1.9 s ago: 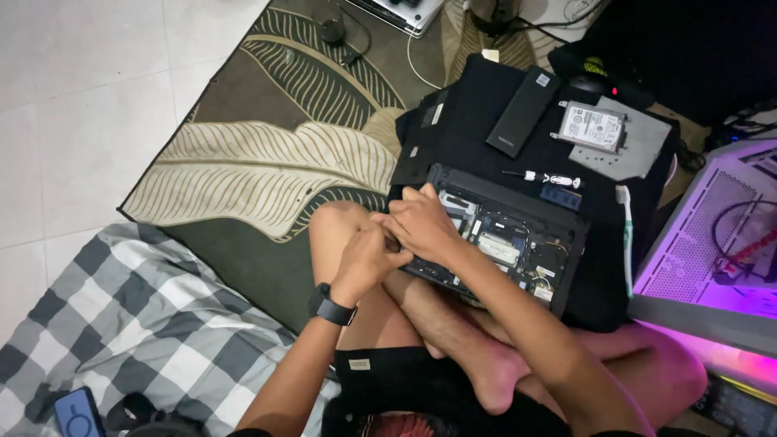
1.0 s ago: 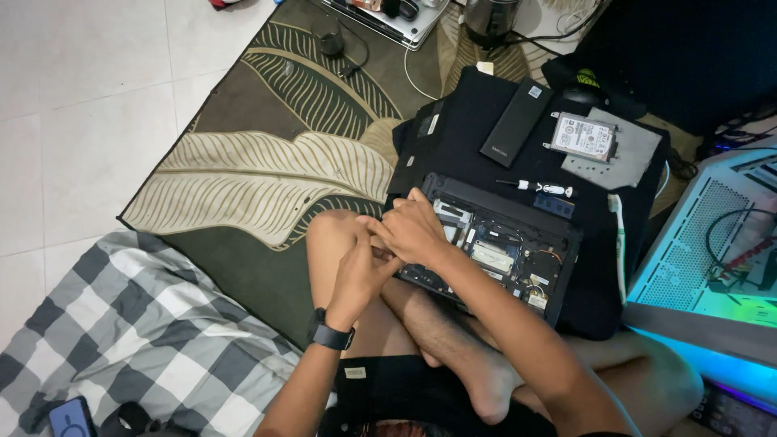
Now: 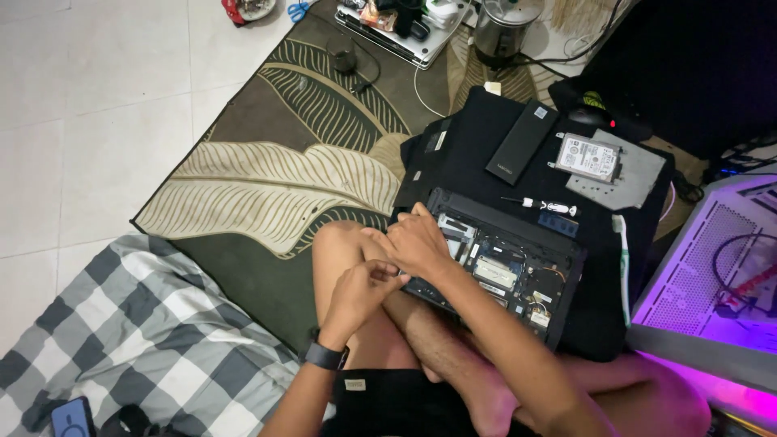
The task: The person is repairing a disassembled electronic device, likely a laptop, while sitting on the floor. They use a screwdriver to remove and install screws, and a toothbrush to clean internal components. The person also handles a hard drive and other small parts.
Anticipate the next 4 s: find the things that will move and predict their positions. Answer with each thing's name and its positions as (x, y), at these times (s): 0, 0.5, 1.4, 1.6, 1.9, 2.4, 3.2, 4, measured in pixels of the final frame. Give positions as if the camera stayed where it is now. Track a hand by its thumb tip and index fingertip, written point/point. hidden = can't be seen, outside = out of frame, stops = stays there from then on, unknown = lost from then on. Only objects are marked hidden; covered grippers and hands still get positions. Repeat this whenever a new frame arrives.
left hand: (405, 283)/(395, 277) (410, 289)/(394, 279) (393, 284)/(388, 275) (393, 279)/(388, 269) (400, 280)/(387, 271) (389, 284)/(389, 266) (387, 298)/(395, 281) (393, 294)/(401, 291)
right hand: (366, 234)/(401, 251) (365, 231)/(402, 253) (413, 302)/(401, 268) (411, 298)/(398, 265) (406, 288)/(398, 267) (408, 283)/(401, 277) (405, 294)/(401, 278) (399, 303)/(402, 282)

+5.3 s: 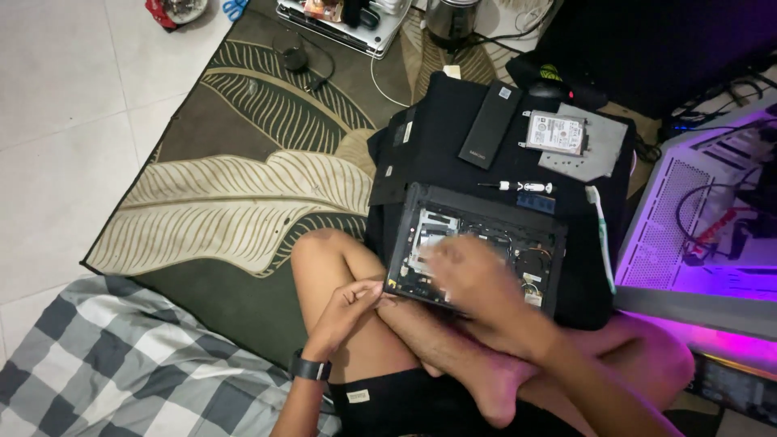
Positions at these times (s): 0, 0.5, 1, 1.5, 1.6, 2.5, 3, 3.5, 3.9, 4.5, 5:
black laptop with exposed internals: (476, 249) (471, 257) (471, 260) (471, 260) (469, 263) (469, 262) (471, 262) (467, 259) (471, 260) (490, 260) (490, 260)
small black and white screwdriver: (517, 186) (515, 187) (611, 289) (582, 271) (587, 269) (573, 268) (600, 275) (614, 259) (633, 267) (605, 316) (606, 316)
left hand: (383, 289)/(392, 283) (392, 284)/(406, 290) (375, 283)/(365, 267) (511, 227)/(521, 211) (530, 233)/(539, 218) (539, 233)/(540, 216) (540, 233)/(542, 217) (541, 238)/(542, 219) (544, 240)/(540, 224) (537, 293)/(547, 272) (497, 310)/(503, 290)
right hand: (429, 262)/(431, 251) (520, 190)/(520, 182) (604, 314)/(606, 290) (561, 293)/(567, 269) (564, 290)/(570, 268) (549, 289)/(557, 264) (570, 299)/(570, 275) (600, 273)/(587, 257) (604, 290)/(597, 273) (574, 329)/(567, 309) (578, 325)/(563, 308)

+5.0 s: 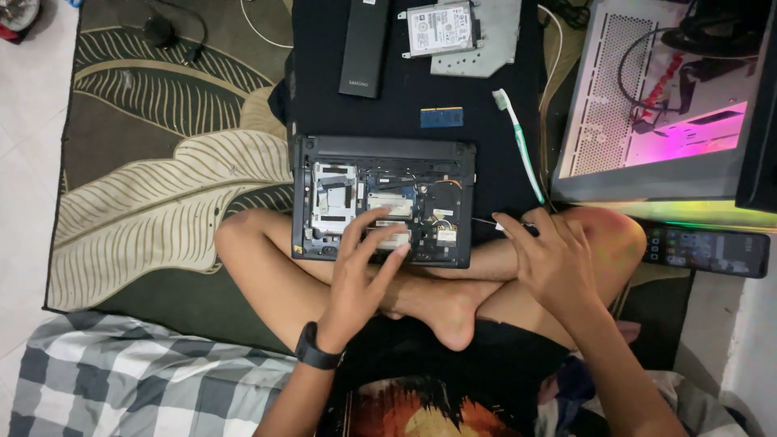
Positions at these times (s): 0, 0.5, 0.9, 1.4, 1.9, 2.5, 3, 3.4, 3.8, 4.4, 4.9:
black laptop with exposed internals: (382, 200) (382, 200) (382, 200) (387, 203) (369, 206) (327, 178) (343, 175) (344, 171) (342, 168) (344, 165) (356, 167)
small black and white screwdriver: (510, 228) (510, 226) (515, 218) (493, 278) (515, 258) (521, 216) (276, 111) (251, 110) (243, 121) (262, 126) (286, 122)
left hand: (406, 250)/(408, 227) (411, 246)/(408, 216) (394, 259)/(392, 247) (319, 249)/(278, 246) (309, 240)/(262, 199) (294, 175)/(246, 130) (298, 156)/(231, 115) (300, 154)/(234, 115) (296, 156)/(241, 116) (239, 160)/(236, 110) (259, 142)/(244, 101)
right hand: (512, 233)/(495, 219) (510, 237)/(495, 222) (515, 238)/(498, 211) (471, 267)/(476, 258) (497, 249)/(486, 282) (482, 209)/(467, 183) (258, 142)/(283, 130) (252, 140)/(257, 120) (258, 145)/(249, 123) (284, 153)/(250, 122) (317, 151)/(268, 113)

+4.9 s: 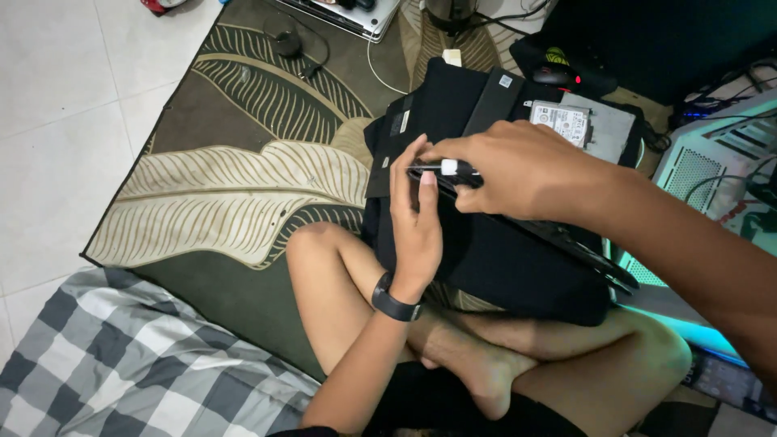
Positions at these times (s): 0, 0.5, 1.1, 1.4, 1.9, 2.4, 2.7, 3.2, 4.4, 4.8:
black laptop with exposed internals: (520, 222) (526, 216) (530, 215) (530, 214) (530, 215) (513, 221) (501, 229) (491, 253) (487, 244) (490, 238)
small black and white screwdriver: (454, 169) (492, 177) (545, 201) (595, 226) (658, 255) (617, 276) (599, 296) (542, 352) (535, 328) (510, 300)
left hand: (428, 177)/(423, 142) (431, 161)/(441, 155) (440, 166)/(446, 152) (444, 165)/(450, 151) (445, 166)/(450, 154) (429, 183)/(438, 166) (461, 229)/(394, 189) (480, 310)/(419, 238) (480, 302)/(402, 242) (481, 300)/(399, 246)
right hand: (477, 199)/(434, 156) (498, 194)/(481, 172) (559, 228)/(528, 198) (600, 245)/(583, 222) (671, 279)/(638, 248) (642, 297)/(608, 258) (613, 321)/(592, 264) (574, 340)/(545, 289) (538, 333)/(532, 291) (515, 308)/(510, 282)

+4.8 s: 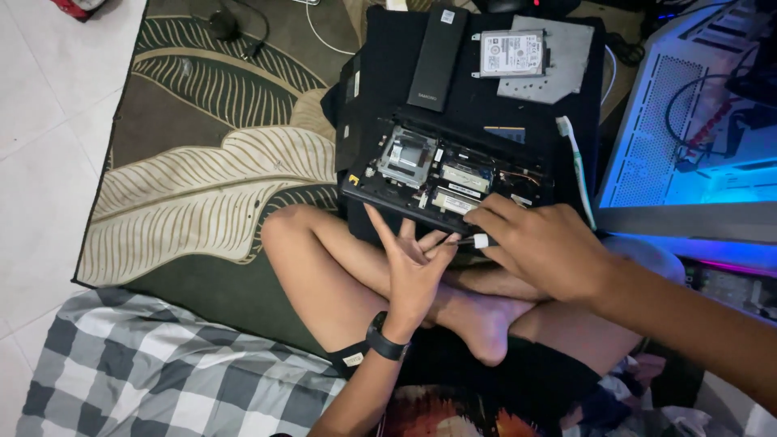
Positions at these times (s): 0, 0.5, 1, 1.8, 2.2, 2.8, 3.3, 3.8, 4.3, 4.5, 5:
black laptop with exposed internals: (453, 181) (452, 179) (454, 178) (458, 179) (455, 177) (462, 182) (464, 184) (467, 184) (470, 176) (470, 176) (466, 171)
small black and white screwdriver: (482, 240) (475, 252) (468, 262) (469, 267) (470, 263) (475, 265) (483, 266) (489, 260) (504, 239) (504, 236) (655, 201)
left hand: (454, 246)/(363, 206) (447, 241)/(369, 217) (444, 242)/(376, 218) (436, 253)/(368, 231) (416, 242)/(396, 209) (415, 235)/(417, 209) (406, 238)/(400, 201) (402, 221)/(411, 206) (408, 198)/(421, 182) (410, 193)/(417, 180) (389, 184)/(417, 165)
right hand: (488, 247)/(480, 222) (482, 256)/(479, 226) (468, 256)/(468, 229) (466, 251)/(467, 232) (464, 242)/(468, 222) (473, 250)/(472, 225) (466, 269)/(482, 230) (489, 248)/(472, 227) (516, 223)/(504, 199) (512, 226)/(501, 203) (621, 212)/(611, 177)

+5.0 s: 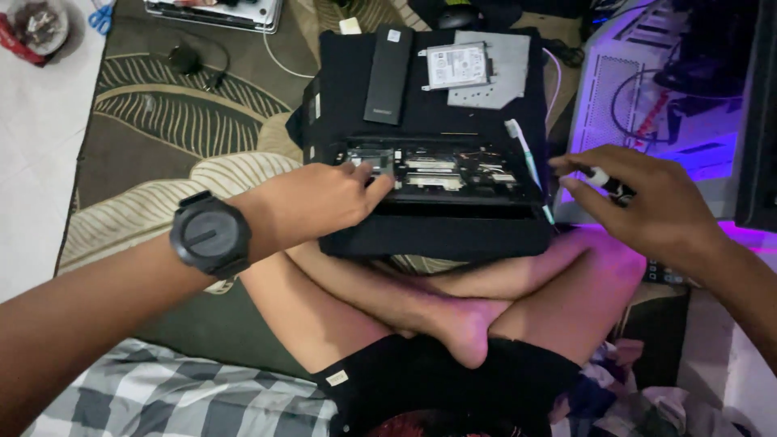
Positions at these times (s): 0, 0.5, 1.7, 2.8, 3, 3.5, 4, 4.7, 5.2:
black laptop with exposed internals: (427, 171) (431, 171) (420, 173) (418, 172) (416, 171) (419, 174) (419, 179) (406, 195) (407, 195)
small black and white screwdriver: (603, 181) (561, 204) (530, 219) (524, 230) (550, 238) (517, 249) (506, 266) (519, 251) (516, 230)
left hand: (356, 190)/(381, 170) (349, 191)/(382, 168) (350, 196)/(375, 169) (472, 205)/(469, 184) (475, 196)/(472, 179) (475, 194)/(467, 185) (474, 212)/(467, 201) (459, 242)/(461, 237) (461, 237)/(463, 240)
right hand: (575, 195)/(562, 163) (569, 221)/(532, 194) (555, 216)/(520, 178) (549, 221)/(516, 185) (530, 212)/(525, 187) (518, 221)/(504, 202) (493, 255)/(500, 225) (481, 255)/(486, 256) (475, 241)/(489, 240)

